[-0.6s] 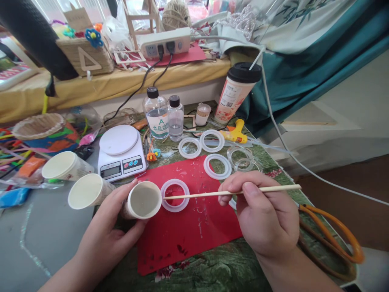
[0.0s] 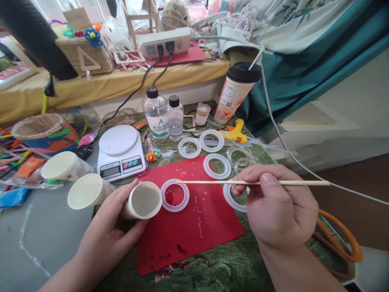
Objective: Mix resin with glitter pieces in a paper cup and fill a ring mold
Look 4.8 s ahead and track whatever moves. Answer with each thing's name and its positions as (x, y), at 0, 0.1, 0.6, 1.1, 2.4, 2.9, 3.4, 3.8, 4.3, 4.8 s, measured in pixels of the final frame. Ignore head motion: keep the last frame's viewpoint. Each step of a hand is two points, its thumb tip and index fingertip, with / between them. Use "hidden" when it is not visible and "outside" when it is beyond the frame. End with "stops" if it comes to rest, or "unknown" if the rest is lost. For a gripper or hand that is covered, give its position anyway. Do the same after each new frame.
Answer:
white paper cup with resin: (143, 201) (144, 201) (144, 201) (140, 199) (150, 161) (160, 159) (164, 163) (164, 163) (166, 164) (166, 165)
thin wooden stick: (253, 182) (251, 183) (253, 184) (241, 179) (245, 182) (243, 181) (239, 180) (236, 182) (241, 184) (240, 185)
left hand: (142, 211)/(140, 182) (141, 211)/(140, 182) (141, 211)/(140, 182) (143, 207)/(133, 181) (151, 173)/(153, 149) (148, 166)/(164, 147) (153, 168)/(168, 153) (151, 167)/(169, 152) (157, 166)/(171, 154) (156, 168)/(173, 155)
right hand: (260, 174)/(245, 180) (257, 173)/(243, 180) (258, 175)/(245, 182) (259, 169)/(247, 178) (266, 166)/(247, 181) (255, 170)/(237, 180) (253, 168)/(236, 180) (253, 172)/(234, 183) (253, 174)/(234, 185) (253, 175)/(234, 185)

